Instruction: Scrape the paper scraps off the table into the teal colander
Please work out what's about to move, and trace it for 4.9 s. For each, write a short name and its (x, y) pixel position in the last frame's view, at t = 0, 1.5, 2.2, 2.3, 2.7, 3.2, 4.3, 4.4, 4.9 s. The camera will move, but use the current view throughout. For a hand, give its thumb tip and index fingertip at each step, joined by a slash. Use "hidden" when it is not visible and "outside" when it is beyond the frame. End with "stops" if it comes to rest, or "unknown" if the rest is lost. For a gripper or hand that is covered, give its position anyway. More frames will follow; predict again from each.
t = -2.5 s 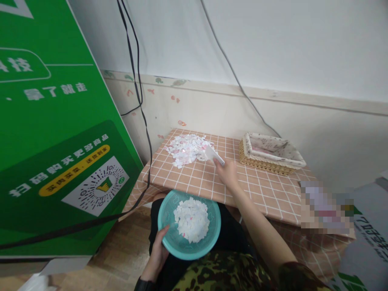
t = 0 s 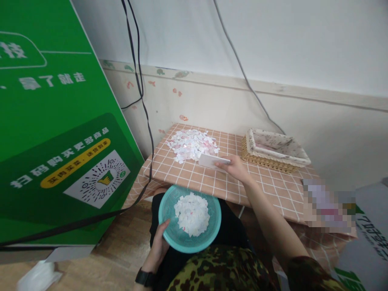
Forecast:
flat white scraper: (214, 162) (236, 159) (221, 153) (223, 155) (223, 156) (224, 157) (217, 155) (216, 159) (220, 157)
right hand: (216, 162)/(217, 166) (235, 159)/(235, 163) (224, 156)/(224, 158) (225, 156)/(225, 160) (226, 157)/(226, 162) (226, 159)/(227, 165) (220, 157)/(224, 164) (219, 158)/(225, 165) (223, 157)/(227, 162)

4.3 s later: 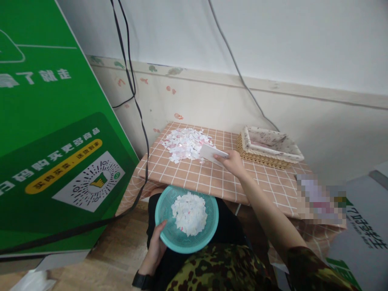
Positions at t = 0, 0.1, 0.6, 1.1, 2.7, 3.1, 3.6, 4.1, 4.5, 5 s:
flat white scraper: (213, 154) (212, 158) (216, 156) (218, 153) (211, 159) (213, 162) (213, 160) (188, 174) (225, 161) (221, 148)
right hand: (216, 156)/(221, 163) (215, 157)/(221, 164) (219, 156)/(223, 161) (220, 154)/(225, 160) (214, 161)/(214, 166) (217, 162)/(217, 165) (216, 161)/(216, 164) (197, 186)/(188, 174) (228, 168)/(226, 160) (223, 152)/(223, 156)

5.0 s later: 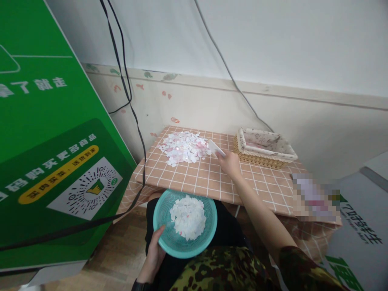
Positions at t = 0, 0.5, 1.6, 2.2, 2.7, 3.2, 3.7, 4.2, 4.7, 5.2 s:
flat white scraper: (217, 150) (218, 157) (212, 157) (211, 154) (213, 152) (216, 157) (213, 157) (214, 158) (213, 157) (214, 161)
right hand: (219, 154)/(219, 158) (220, 159)/(223, 167) (215, 158)/(215, 161) (215, 157)/(214, 158) (216, 154)/(215, 155) (219, 158)/(223, 163) (216, 158)/(221, 165) (216, 158)/(219, 163) (216, 159)/(217, 163) (216, 161)/(215, 163)

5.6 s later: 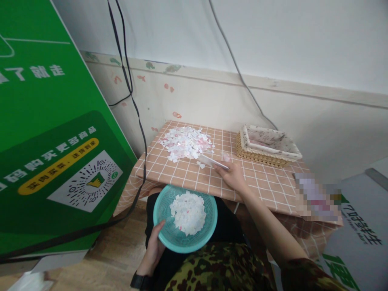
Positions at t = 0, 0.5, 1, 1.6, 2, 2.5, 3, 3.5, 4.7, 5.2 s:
teal plastic colander: (186, 218) (185, 222) (185, 219) (182, 220) (182, 221) (185, 226) (188, 224) (196, 225) (199, 225) (195, 225)
flat white scraper: (213, 162) (216, 171) (209, 186) (203, 182) (209, 155) (206, 152) (210, 155) (209, 156) (218, 156) (217, 158)
left hand: (164, 220)/(169, 214) (162, 224)/(166, 217) (160, 217)/(165, 210) (156, 218)/(161, 213) (157, 219)/(162, 213) (161, 224)/(166, 220) (164, 222)/(169, 219) (171, 222)/(177, 219) (172, 221)/(177, 217) (168, 222)/(173, 218)
right hand: (217, 166)/(213, 163) (219, 175)/(214, 172) (213, 190)/(204, 185) (208, 185)/(199, 181) (211, 159)/(209, 160) (209, 152)/(213, 156) (212, 155)/(217, 158) (213, 156)/(217, 160) (221, 159)/(222, 159) (222, 161)/(222, 161)

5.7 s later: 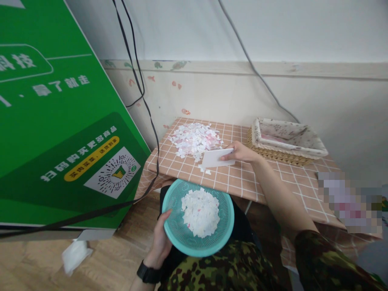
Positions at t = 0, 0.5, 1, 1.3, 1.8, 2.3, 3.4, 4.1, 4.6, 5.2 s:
teal plastic colander: (198, 218) (197, 218) (195, 217) (194, 215) (188, 215) stops
flat white scraper: (218, 158) (219, 157) (221, 162) (212, 171) (217, 158) (211, 157) (210, 157) (208, 159) (207, 158) (206, 156)
left hand: (172, 210)/(178, 207) (172, 212)/(176, 208) (170, 211)/(174, 208) (169, 209)/(173, 205) (164, 208)/(169, 204) stops
right hand: (223, 159)/(225, 159) (222, 159)/(217, 154) (223, 163)/(221, 158) (215, 173)/(213, 167) (220, 157)/(220, 153) (213, 157)/(212, 152) (212, 156)/(209, 150) (211, 158)/(207, 152) (210, 157)/(207, 152) (208, 155)/(203, 152)

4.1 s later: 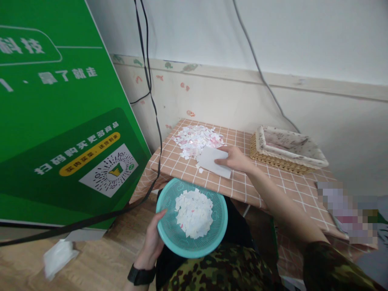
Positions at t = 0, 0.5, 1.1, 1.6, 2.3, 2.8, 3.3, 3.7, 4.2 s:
flat white scraper: (215, 162) (214, 161) (213, 159) (216, 159) (217, 168) (238, 167) (235, 161) (232, 146) (228, 148)
right hand: (218, 161)/(214, 155) (217, 160)/(214, 155) (216, 158)/(210, 154) (220, 158)/(215, 155) (220, 167)/(221, 160) (239, 167)/(242, 161) (238, 159)/(240, 153) (238, 148)/(236, 145) (240, 150)/(234, 148)

